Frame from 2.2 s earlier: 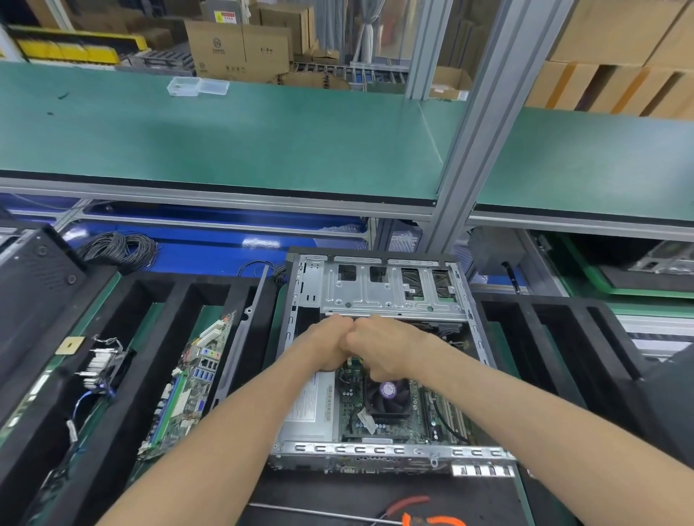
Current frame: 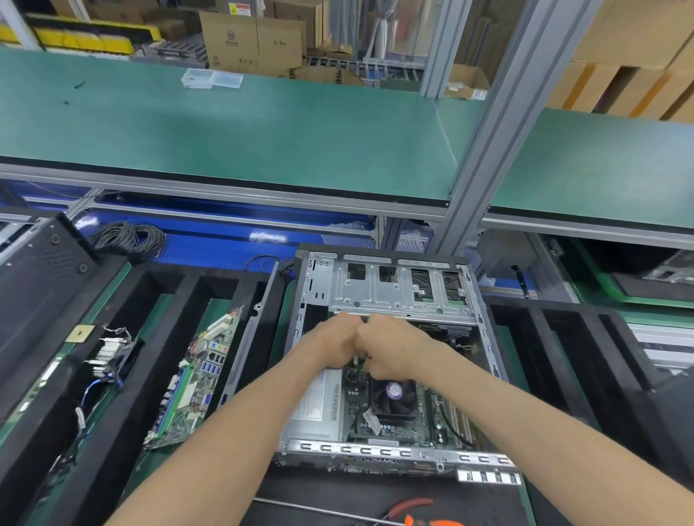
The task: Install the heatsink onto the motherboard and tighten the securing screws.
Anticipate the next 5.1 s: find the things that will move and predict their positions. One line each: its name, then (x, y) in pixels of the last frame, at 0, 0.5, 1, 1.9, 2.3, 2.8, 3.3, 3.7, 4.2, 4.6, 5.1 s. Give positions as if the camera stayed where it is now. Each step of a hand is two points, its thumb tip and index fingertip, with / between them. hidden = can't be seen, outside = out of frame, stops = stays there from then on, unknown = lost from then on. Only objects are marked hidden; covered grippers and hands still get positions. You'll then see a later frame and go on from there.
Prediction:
yellow and black screwdriver: hidden hidden hidden hidden hidden hidden hidden (372, 388) (373, 382) (374, 378) (375, 372)
right hand: (372, 359)/(375, 359) (375, 359)/(372, 362) (383, 354)/(389, 357) (359, 371)/(366, 362) (371, 383)/(369, 387) (374, 373)/(369, 357) (367, 375)/(374, 360) (365, 376)/(368, 376) (366, 374)/(378, 380) (352, 380)/(366, 376) (365, 380)/(380, 376)

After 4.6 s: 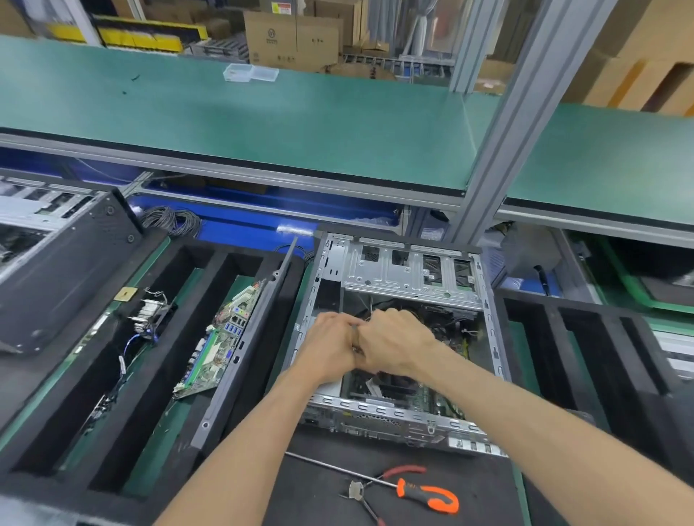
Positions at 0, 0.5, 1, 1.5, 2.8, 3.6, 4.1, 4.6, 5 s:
left hand: (375, 362)/(367, 354) (382, 362)/(384, 357) (392, 365)/(392, 340) (394, 366)/(382, 359) (385, 366)/(377, 360) (393, 366)/(383, 365) (390, 364)/(380, 365) (390, 363)/(360, 364) (386, 363)/(374, 365)
right hand: (355, 345)/(369, 344) (366, 343)/(380, 341) (372, 339)/(385, 333) (368, 334)/(380, 329) (375, 344)/(373, 341) (367, 341)/(384, 330) (368, 345)/(382, 335) (370, 349)/(374, 338) (383, 353)/(374, 351)

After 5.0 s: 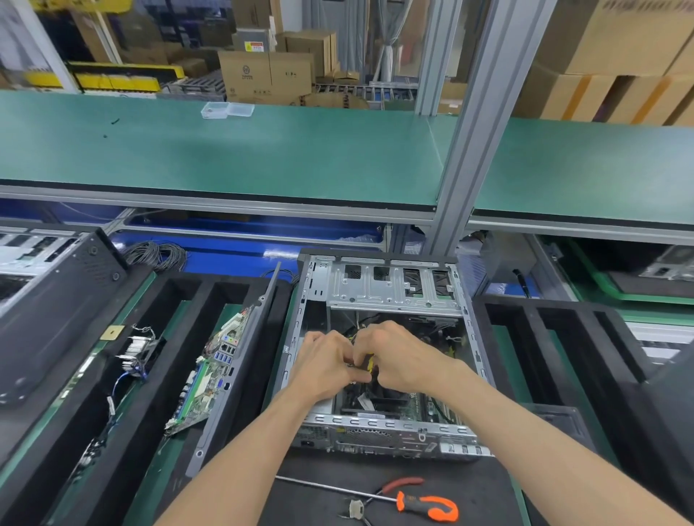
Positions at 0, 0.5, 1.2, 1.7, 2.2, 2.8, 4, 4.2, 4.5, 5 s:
left hand: (374, 376)/(363, 378) (372, 379)/(355, 380) (333, 337)/(348, 325) (329, 338)/(344, 325) (327, 340)/(344, 326) (326, 343)/(350, 332) (332, 343)/(350, 335) (335, 348)/(353, 338) (335, 349)/(355, 349) (333, 347)/(353, 349)
right hand: (369, 366)/(361, 365) (368, 366)/(362, 366) (351, 355)/(359, 339) (356, 363)/(354, 344) (359, 371)/(355, 348) (360, 371)/(352, 353) (350, 360)/(344, 336) (370, 368)/(342, 349) (351, 360)/(350, 338) (352, 357)/(356, 336)

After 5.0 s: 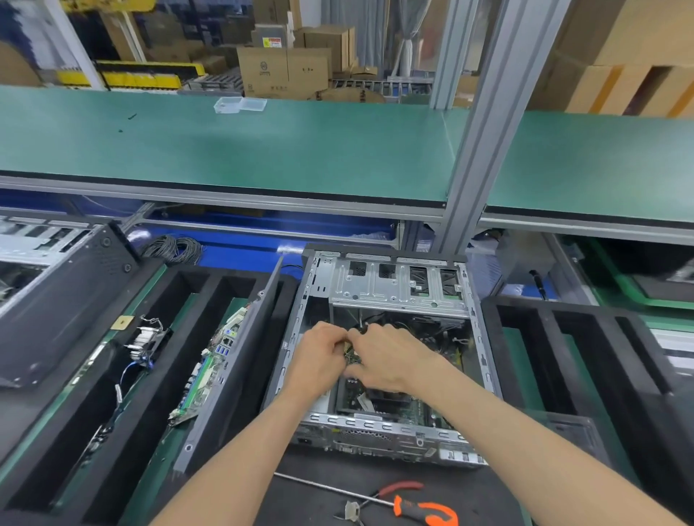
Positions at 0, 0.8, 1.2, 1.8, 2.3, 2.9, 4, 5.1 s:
yellow and black screwdriver: hidden hidden hidden hidden hidden (409, 345) (450, 346) (440, 351)
left hand: (332, 346)/(353, 349) (334, 350)/(356, 348) (330, 349)/(354, 346) (337, 350)/(356, 350) (330, 344)/(346, 349) (356, 345)/(363, 341) (402, 421)/(405, 360) (402, 418)/(412, 359)
right hand: (350, 357)/(355, 336) (364, 360)/(349, 354) (351, 350)/(348, 336) (359, 362)/(351, 361) (357, 348)/(356, 340) (411, 340)/(402, 336) (447, 350)/(443, 345) (437, 353)/(440, 342)

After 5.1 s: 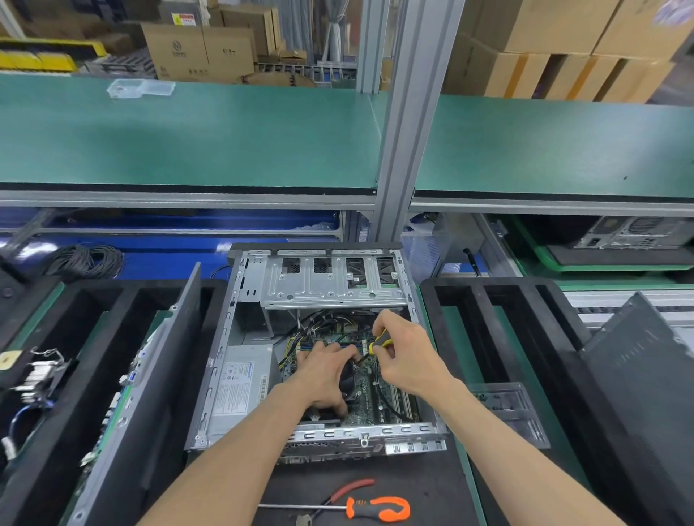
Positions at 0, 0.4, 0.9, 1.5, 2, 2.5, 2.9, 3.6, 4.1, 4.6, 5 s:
yellow and black screwdriver: (378, 344) hidden hidden hidden (353, 349) (356, 346) hidden hidden hidden hidden hidden
left hand: (349, 416)/(355, 354) (350, 415)/(354, 350) (350, 415)/(354, 353) (352, 416)/(353, 355) (350, 416)/(353, 354) (348, 415)/(356, 350) (349, 414)/(352, 354) (360, 358)/(372, 340) (368, 353)/(368, 345) (377, 351)/(379, 341) (369, 352)/(377, 350)
right hand: (377, 346)/(378, 335) (357, 336)/(358, 320) (361, 343)/(359, 341) (362, 351)/(346, 352) (364, 351)/(346, 344) (365, 348)/(348, 341) (355, 348)/(340, 335) (359, 342)/(348, 325) (350, 319)/(359, 317) (363, 322)/(373, 314) (359, 336)/(362, 322)

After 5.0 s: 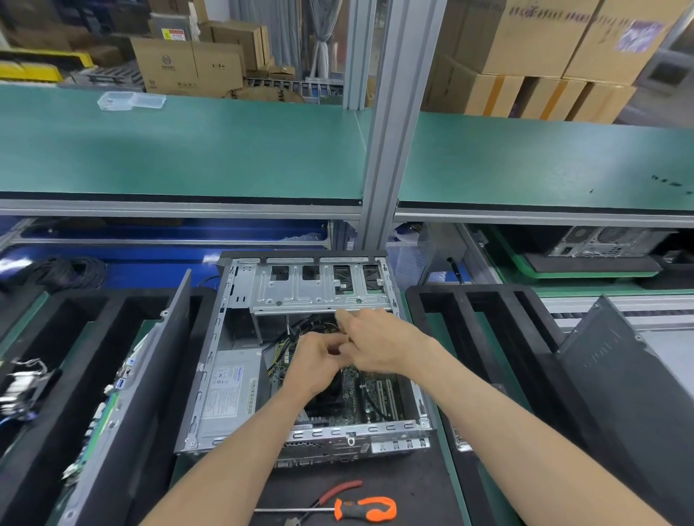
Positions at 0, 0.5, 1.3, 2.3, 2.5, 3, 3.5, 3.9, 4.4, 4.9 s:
yellow and black screwdriver: hidden (345, 346) hidden (352, 363) (350, 361) (344, 357) (338, 352) hidden hidden hidden
left hand: (355, 354)/(362, 352) (351, 356)/(350, 360) (338, 415)/(330, 356) (339, 416)/(344, 387) (343, 414)/(343, 376) (340, 380)/(352, 386) (336, 368)/(331, 378) (340, 382)/(351, 383) (358, 379)/(364, 370) (358, 383)/(346, 384)
right hand: (345, 339)/(348, 325) (347, 346)/(341, 326) (348, 342)/(350, 331) (351, 359)/(354, 353) (342, 363)/(340, 353) (321, 362)/(331, 346) (339, 365)/(352, 355) (348, 357)/(348, 354) (352, 349)/(350, 342) (343, 348)/(342, 337)

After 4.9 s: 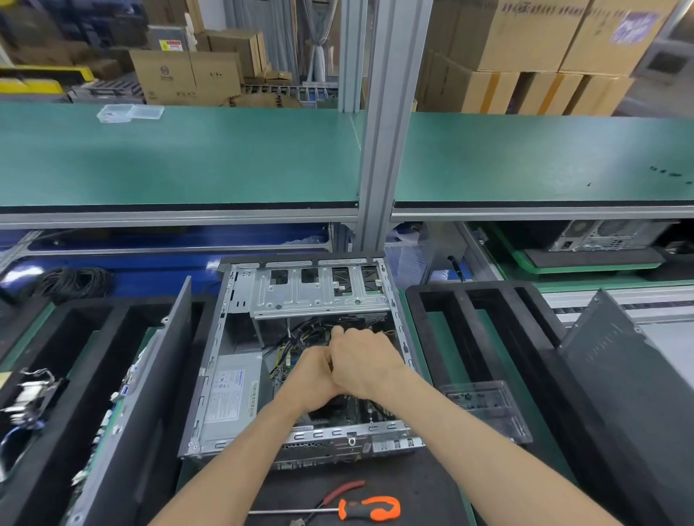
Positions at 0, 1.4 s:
left hand: (357, 383)/(346, 384) (328, 413)/(327, 368)

